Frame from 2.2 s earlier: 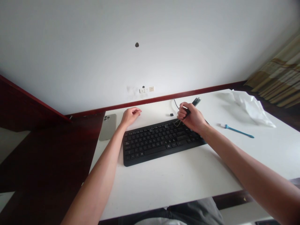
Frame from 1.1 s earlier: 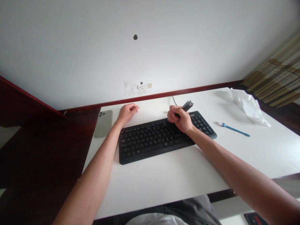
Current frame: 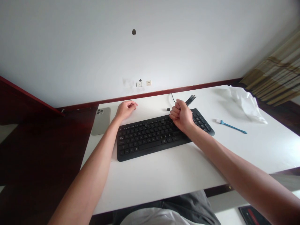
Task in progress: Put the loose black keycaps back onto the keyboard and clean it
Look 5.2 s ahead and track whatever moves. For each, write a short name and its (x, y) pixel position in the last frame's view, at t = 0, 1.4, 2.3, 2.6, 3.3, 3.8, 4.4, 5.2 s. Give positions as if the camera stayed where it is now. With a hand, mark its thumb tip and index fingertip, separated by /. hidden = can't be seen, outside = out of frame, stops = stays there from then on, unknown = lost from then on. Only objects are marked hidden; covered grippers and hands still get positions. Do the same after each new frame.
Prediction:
black keycap puller tool: (187, 103) (201, 104) stops
right hand: (175, 98)/(181, 109) (166, 123)/(162, 124) (162, 123)/(159, 121) (165, 118)/(161, 120) (163, 118)/(159, 123) (163, 124)/(159, 120) (163, 127)/(160, 123) (163, 122)/(159, 123)

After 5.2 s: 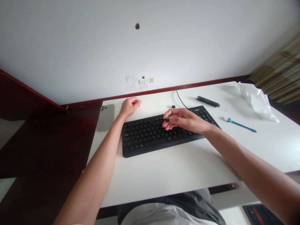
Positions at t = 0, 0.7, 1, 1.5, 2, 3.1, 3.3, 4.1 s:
black keycap: (167, 120) (171, 129) (169, 131) (169, 134) (168, 135) (167, 135) hidden hidden
right hand: (169, 119)/(165, 120) (174, 131)/(168, 130) (173, 133)/(167, 133) (171, 133)/(170, 137) stops

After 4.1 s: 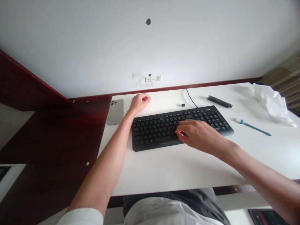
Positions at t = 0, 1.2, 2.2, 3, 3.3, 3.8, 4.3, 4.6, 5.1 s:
black keycap: hidden (178, 120) (190, 126) hidden hidden hidden hidden hidden hidden
left hand: (149, 99)/(151, 101) (149, 99)/(150, 101) (149, 99)/(150, 101) (149, 99)/(151, 101) (149, 99)/(150, 101) (149, 99)/(151, 101) (149, 99)/(150, 100) (152, 96)/(152, 97) (171, 128)/(179, 132)
right hand: (179, 131)/(179, 136) (180, 120)/(178, 119) (193, 127)/(188, 126) (187, 134)/(180, 135) (186, 134)/(181, 136) (187, 134)/(181, 136) (199, 93)/(193, 94) (199, 97)/(193, 98) (198, 98)/(192, 98)

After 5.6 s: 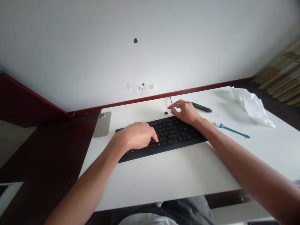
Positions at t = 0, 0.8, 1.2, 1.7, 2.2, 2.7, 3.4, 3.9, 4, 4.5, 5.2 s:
black keycap puller tool: (201, 107) (201, 107) (201, 107) (201, 107) (201, 107) (201, 107) (199, 107) (207, 86) (202, 88) (185, 109) (182, 111)
small blue cleaning brush: (233, 131) (233, 131) (233, 131) (233, 131) (233, 131) (232, 131) (220, 126) stops
left hand: (147, 138)/(158, 143) (152, 139)/(161, 144) (151, 140)/(161, 143) (150, 141)/(158, 146) (156, 124)/(160, 120) (155, 123)/(158, 121) (153, 125)/(157, 121) (153, 124)/(157, 120) (153, 125)/(157, 120) (157, 124)/(160, 120) (165, 129)/(164, 125)
right hand: (172, 109)/(168, 109) (168, 113)/(165, 113) (168, 113)/(166, 113) (168, 113)/(165, 111) (174, 108)/(172, 107) (224, 129)/(222, 127) (206, 111)/(207, 109) (193, 90)/(195, 90) (186, 91)/(187, 93) (170, 108)/(169, 116) (168, 113)/(168, 121)

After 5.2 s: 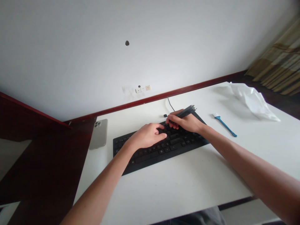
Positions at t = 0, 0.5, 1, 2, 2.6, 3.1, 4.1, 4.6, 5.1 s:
black keycap puller tool: (183, 113) (181, 114) (178, 121) (179, 130) (179, 132) (181, 140) (199, 102) (200, 106) (200, 106)
black keycap: hidden hidden hidden hidden hidden hidden (157, 126) (159, 129) (162, 133)
left hand: (166, 134)/(165, 129) (161, 134)/(164, 130) (157, 128)/(162, 126) (165, 129)/(168, 129) (166, 129)/(168, 129) (166, 128)/(167, 130) (159, 124)/(159, 122) (161, 130)/(157, 123) (162, 133)/(160, 126)
right hand: (168, 116)/(168, 124) (166, 119)/(168, 127) (161, 124)/(167, 132) (164, 125)/(173, 134) (165, 127)/(174, 136) (166, 131)/(173, 139) (198, 104)/(198, 103) (164, 132)/(160, 132) (166, 136)/(163, 134)

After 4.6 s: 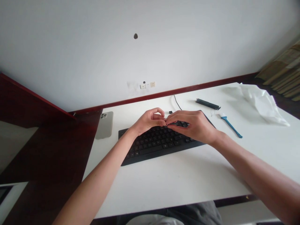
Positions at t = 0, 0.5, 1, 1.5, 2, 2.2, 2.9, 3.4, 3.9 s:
black keycap: (166, 124) (169, 128) (172, 138) hidden hidden hidden hidden hidden hidden
black keycap: (171, 112) (171, 112) (171, 112) (171, 112) (171, 112) (171, 112) (171, 112) (171, 112) (171, 119)
left hand: (168, 124)/(164, 118) (169, 127)/(166, 121) (144, 108)/(144, 110) (144, 109)/(145, 110) (145, 111)/(145, 110) (145, 112)/(145, 111) (143, 110)/(144, 110) (134, 105)/(136, 104) (134, 104)/(136, 103)
right hand: (171, 127)/(166, 126) (172, 131)/(169, 129) (175, 138)/(171, 139) (175, 139)/(171, 142) (177, 140)/(179, 149) (176, 142)/(178, 149) (175, 140)/(171, 142) (172, 113)/(168, 111) (172, 120)/(171, 118)

